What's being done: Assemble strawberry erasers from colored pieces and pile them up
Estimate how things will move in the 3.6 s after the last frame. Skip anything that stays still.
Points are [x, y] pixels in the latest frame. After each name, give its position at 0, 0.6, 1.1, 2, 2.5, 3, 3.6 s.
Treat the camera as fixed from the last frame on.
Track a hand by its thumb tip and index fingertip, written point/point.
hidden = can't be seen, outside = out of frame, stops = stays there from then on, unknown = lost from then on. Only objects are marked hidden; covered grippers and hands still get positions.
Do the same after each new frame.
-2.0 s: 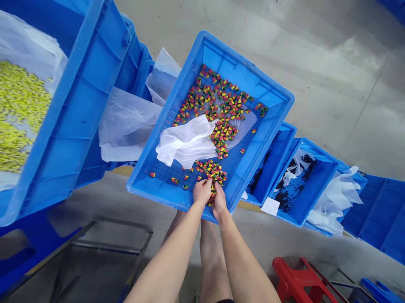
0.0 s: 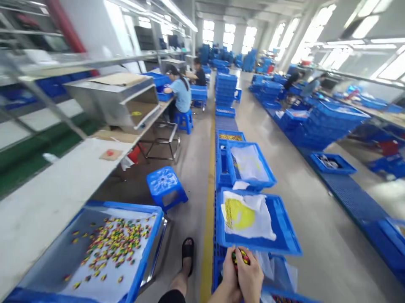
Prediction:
handful of strawberry erasers: [240, 257] [100, 163] [65, 176] [62, 169] hidden hidden hidden
right hand: [238, 250]/[237, 248] [86, 161]/[92, 162] [49, 175]/[52, 176] [65, 153]/[71, 157] unknown

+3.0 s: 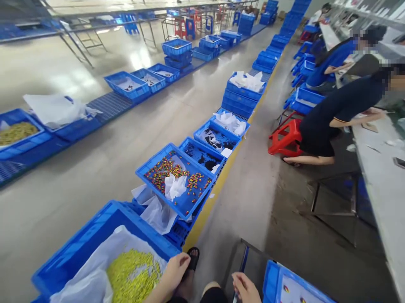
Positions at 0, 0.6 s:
left hand: [193, 256]/[193, 257] [191, 187]/[189, 186]
right hand: [226, 261]/[229, 272] [195, 180]/[196, 179]

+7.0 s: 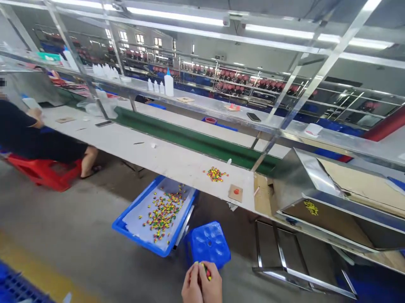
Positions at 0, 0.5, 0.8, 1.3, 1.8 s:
handful of strawberry erasers: [206, 273] [240, 258] [234, 211] [219, 166] [219, 165]
left hand: [194, 264]/[196, 265] [233, 243]/[236, 247] [229, 203]/[230, 205] [220, 162]/[219, 162] [219, 161]/[219, 161]
right hand: [199, 264]/[199, 265] [241, 247]/[237, 250] [233, 204]/[231, 208] [219, 162]/[218, 164] [223, 162]/[222, 164]

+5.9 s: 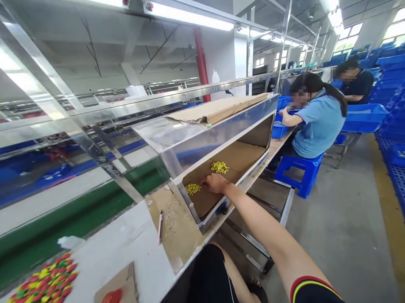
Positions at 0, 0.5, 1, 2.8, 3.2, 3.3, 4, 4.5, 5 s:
small yellow eraser piece: hidden hidden hidden outside outside outside [116, 287] [103, 295] [113, 294]

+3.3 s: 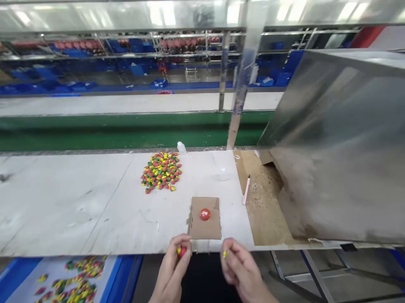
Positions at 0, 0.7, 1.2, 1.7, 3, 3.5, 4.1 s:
single strawberry eraser: [181, 251] [173, 226] [191, 220] [185, 221] [196, 220] [194, 228] [197, 245]
small yellow eraser piece: [225, 253] [213, 211] [206, 209] [209, 212] [219, 207] [211, 227] [217, 235]
cardboard square with red glue cap: [205, 217] [205, 217] [205, 217] [205, 217] [211, 208] stops
left hand: [188, 247]/[191, 238] [182, 222]/[183, 220] [195, 220]/[196, 216] [190, 220]/[189, 217] [200, 222]/[200, 216] [197, 240]/[193, 224] [197, 263]/[192, 238]
right hand: [226, 249]/[222, 258] [216, 209]/[216, 214] [208, 206]/[210, 212] [212, 208]/[214, 214] [220, 207]/[220, 212] [214, 221]/[214, 230] [212, 225]/[217, 241]

